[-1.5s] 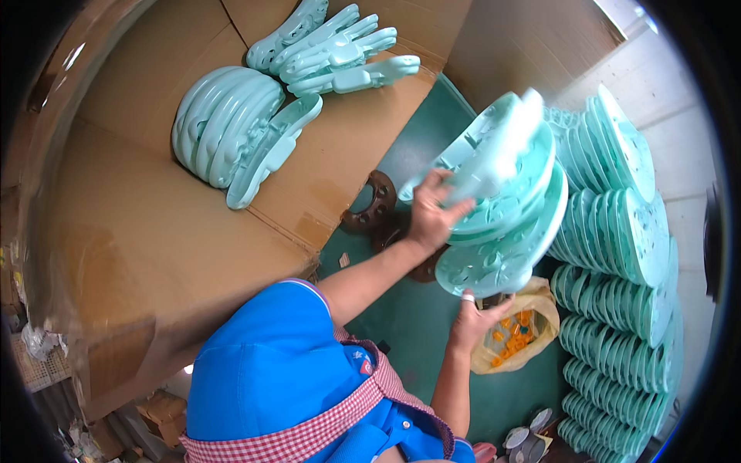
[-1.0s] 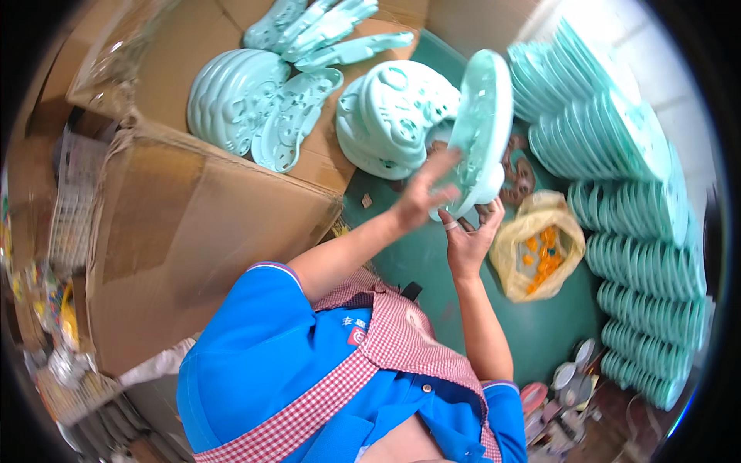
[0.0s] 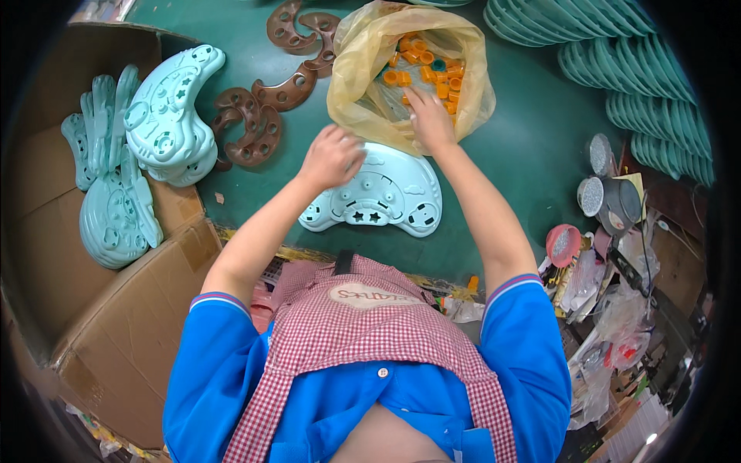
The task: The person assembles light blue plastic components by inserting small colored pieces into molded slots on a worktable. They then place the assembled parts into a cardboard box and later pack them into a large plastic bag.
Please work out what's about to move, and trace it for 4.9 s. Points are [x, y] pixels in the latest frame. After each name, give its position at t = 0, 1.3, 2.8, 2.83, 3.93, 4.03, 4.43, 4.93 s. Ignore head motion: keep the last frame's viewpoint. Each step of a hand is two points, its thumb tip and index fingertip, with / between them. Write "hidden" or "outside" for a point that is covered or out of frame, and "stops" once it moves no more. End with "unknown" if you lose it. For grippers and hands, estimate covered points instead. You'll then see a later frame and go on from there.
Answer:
light blue plastic panel: [376, 191] [365, 189] [360, 188] [361, 187] [362, 189] [362, 184] [361, 208] [370, 206]
brown translucent curved cover: [262, 137] [262, 137] [325, 178] [341, 191] [358, 195] [356, 191] [358, 216] [353, 232]
orange plastic button: hidden [390, 203] [390, 203] [390, 203] hidden hidden hidden [375, 247]
orange plastic button: hidden hidden [323, 219] [323, 219] [323, 219] [323, 219] [323, 219] [308, 237]
teal plastic button: hidden hidden [358, 194] [358, 194] [358, 194] [358, 194] [358, 194] [350, 232]
left hand: [358, 159]/[362, 151] [348, 211]/[356, 200] [304, 176]/[302, 162] [320, 186]/[316, 168] [343, 221]/[354, 180] [342, 218]/[353, 178] [337, 236]/[352, 196] [296, 167]/[287, 147]
right hand: [412, 108]/[407, 96] [384, 66]/[390, 64] [364, 197]/[374, 162] [365, 203]/[376, 166] [369, 188]/[373, 174] [370, 184]/[373, 171] [366, 208]/[371, 187] [430, 249]/[431, 235]

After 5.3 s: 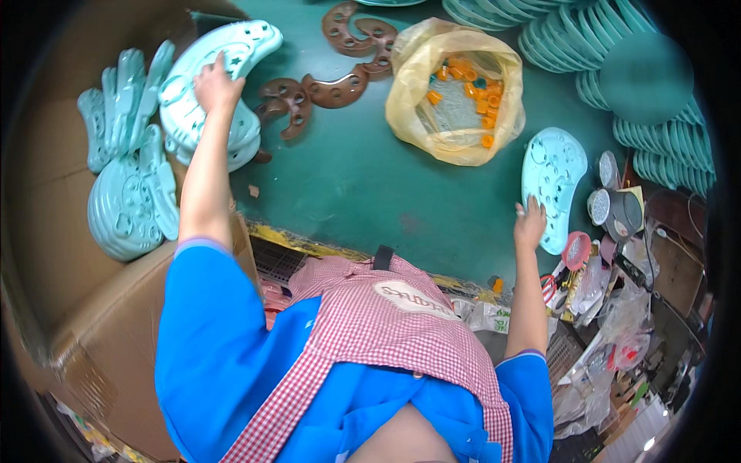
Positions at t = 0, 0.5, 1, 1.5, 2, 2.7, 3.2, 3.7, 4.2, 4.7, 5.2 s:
light blue plastic panel: [212, 81] [400, 186] [396, 181] [390, 186] [389, 187] [394, 187] [391, 186] [388, 180] [395, 189] [406, 204] [565, 192]
brown translucent curved cover: [337, 90] [337, 90] [337, 90] [337, 90] [342, 80] [377, 159] [392, 190] [387, 184] [391, 189] [398, 204] hidden
orange plastic button: hidden hidden [417, 201] [413, 202] [413, 202] [413, 202] [413, 202] [414, 210] [416, 217] [417, 224] hidden
teal plastic button: hidden hidden hidden hidden [461, 128] [397, 185] [397, 185] [397, 185] [397, 185] [400, 198] hidden
left hand: [245, 81]/[232, 56] [424, 145]/[437, 127] [387, 193]/[385, 177] [378, 205]/[376, 192] [368, 94]/[356, 65] [347, 168]/[348, 157] [363, 209]/[377, 176] [363, 209]/[382, 174] [362, 211]/[381, 175] [346, 169]/[330, 155] [237, 93]/[222, 65]
right hand: [520, 204]/[533, 192] [467, 101]/[471, 96] [411, 207]/[418, 197] [457, 128]/[460, 121] [448, 125]/[457, 119] [391, 193]/[417, 158] [412, 225]/[418, 180] [397, 184]/[403, 171] [399, 186]/[408, 159] [474, 216]/[465, 210] [535, 215]/[547, 202]

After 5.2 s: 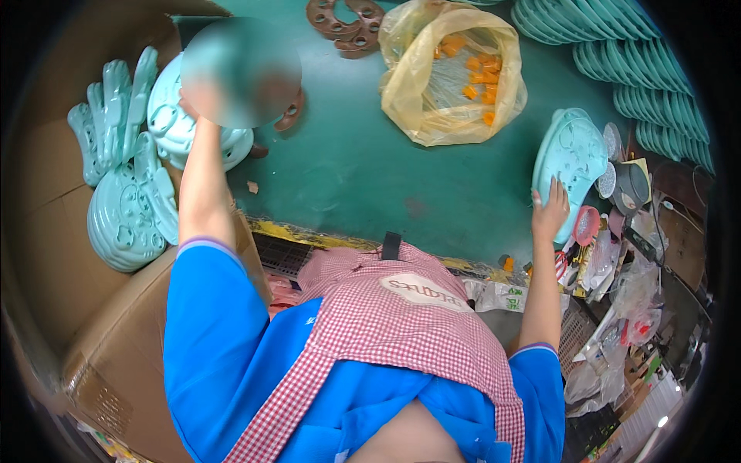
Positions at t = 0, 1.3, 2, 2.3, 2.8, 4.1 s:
light blue plastic panel: [191, 102] [414, 175] [397, 168] stops
brown translucent curved cover: [287, 90] [287, 90] [287, 90] [287, 90] [287, 90] [401, 173]
orange plastic button: hidden [468, 129] [425, 180] stops
teal plastic button: hidden [449, 100] [449, 100] [451, 108] [403, 169] [404, 169]
left hand: [226, 88]/[209, 62] [440, 85]/[449, 81] [387, 185]/[395, 169] [390, 192]/[387, 179] [355, 137]/[341, 122] [376, 203]/[387, 163]
right hand: [544, 193]/[555, 179] [459, 128]/[468, 124] [439, 169]/[433, 160] [452, 114]/[452, 102] [406, 177]/[406, 163] [440, 205]/[423, 161]

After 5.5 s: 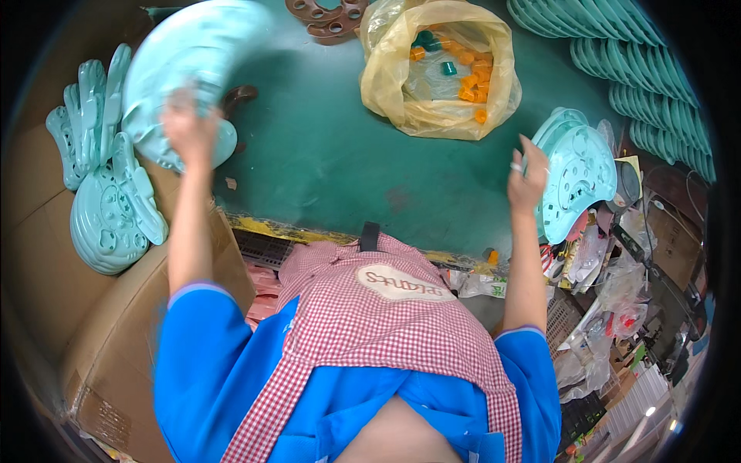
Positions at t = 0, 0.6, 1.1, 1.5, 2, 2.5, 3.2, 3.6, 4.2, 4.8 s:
light blue plastic panel: [185, 79] [388, 180] [377, 169] [377, 175] [377, 175] [381, 173] [379, 174] [375, 172] [590, 183] [579, 187]
light blue plastic panel: hidden [185, 121] [185, 121] [185, 121] [185, 121] [185, 121] [185, 121] [185, 121] [179, 124] [376, 161]
brown translucent curved cover: [236, 100] [236, 100] [236, 100] [236, 100] [277, 97] [360, 148] [380, 179] [372, 177] hidden hidden
teal plastic button: [448, 68] [448, 68] [448, 68] [448, 68] [408, 152] [397, 162] [384, 175] [384, 175] hidden hidden
left hand: [216, 110]/[198, 91] [419, 60]/[420, 55] [365, 188]/[370, 177] [338, 146]/[330, 123] [271, 102]/[261, 78] [329, 158]/[334, 121] [343, 196]/[372, 163] [347, 197]/[363, 155] [218, 97]/[182, 91] [397, 158]/[419, 137]
right hand: [517, 152]/[523, 138] [454, 104]/[458, 94] [393, 199]/[404, 190] [455, 83]/[458, 77] [405, 154]/[416, 145] [380, 191]/[401, 156] [401, 219]/[404, 172] [386, 179]/[401, 164] [558, 215]/[567, 206] [470, 85]/[473, 84]

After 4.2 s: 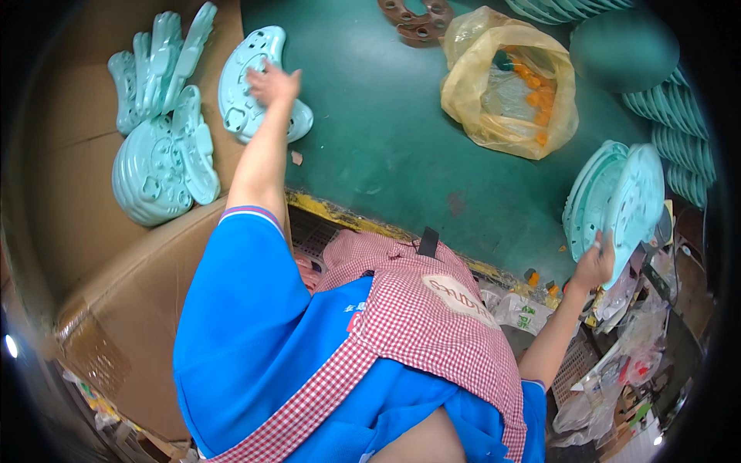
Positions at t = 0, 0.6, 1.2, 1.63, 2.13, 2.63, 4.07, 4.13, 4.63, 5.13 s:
light blue plastic panel: [257, 90] [448, 160] [449, 168] [436, 164] [433, 170] [432, 165] [433, 172] [435, 174] [433, 174] [442, 181]
brown translucent curved cover: hidden [377, 64] [377, 64] [377, 64] [377, 64] [379, 71] [432, 176] [431, 178] [430, 172] [436, 186]
orange plastic button: hidden hidden [461, 131] [417, 175] [419, 177] [420, 176] [420, 176] [420, 176] [420, 176] [405, 179]
orange plastic button: hidden [536, 104] [496, 154] [457, 184] [457, 187] hidden hidden hidden hidden [448, 202]
left hand: [299, 75]/[265, 61] [466, 162]/[488, 147] [468, 131]/[467, 116] [417, 186]/[415, 171] [431, 181]/[422, 154] [378, 102]/[374, 82] [402, 193]/[424, 150] [405, 195]/[427, 153] [407, 192]/[427, 151] [370, 135]/[369, 128]
right hand: [601, 239]/[609, 231] [534, 109]/[536, 109] [489, 159]/[496, 150] [451, 195]/[453, 182] [504, 86]/[511, 76] [445, 178]/[436, 164] [431, 176]/[438, 154] [436, 166]/[440, 150] [438, 169]/[454, 134] [503, 212]/[501, 205]

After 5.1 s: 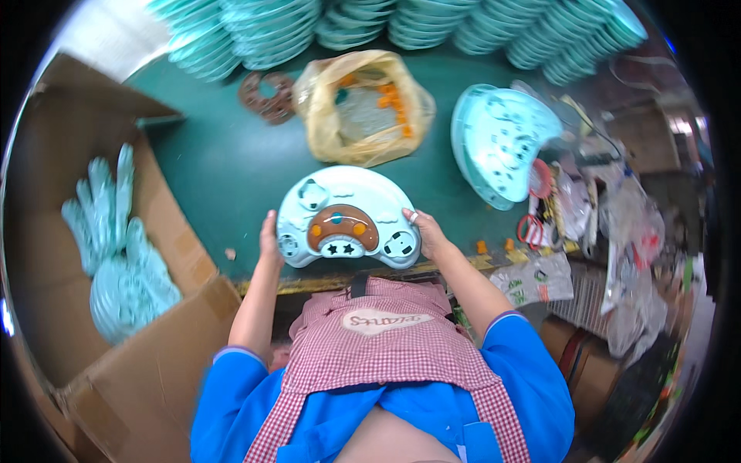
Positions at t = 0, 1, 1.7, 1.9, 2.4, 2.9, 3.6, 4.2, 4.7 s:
light blue plastic panel: [347, 216] [480, 147] [387, 181] [395, 209] [390, 197] [402, 194] [367, 81] hidden hidden
left hand: [274, 209]/[274, 206] [434, 170]/[436, 163] [306, 205]/[310, 198] [317, 235]/[291, 219] [325, 255]/[314, 235] [335, 236]/[325, 220] [178, 132]/[201, 102] [279, 229]/[280, 221] [312, 193]/[315, 186]
right hand: [408, 210]/[408, 207] [501, 181]/[509, 171] [461, 195]/[457, 176] [470, 237]/[468, 213] [470, 232]/[462, 217] [469, 221]/[462, 212] [473, 147]/[441, 142] outside [456, 90]/[452, 82]

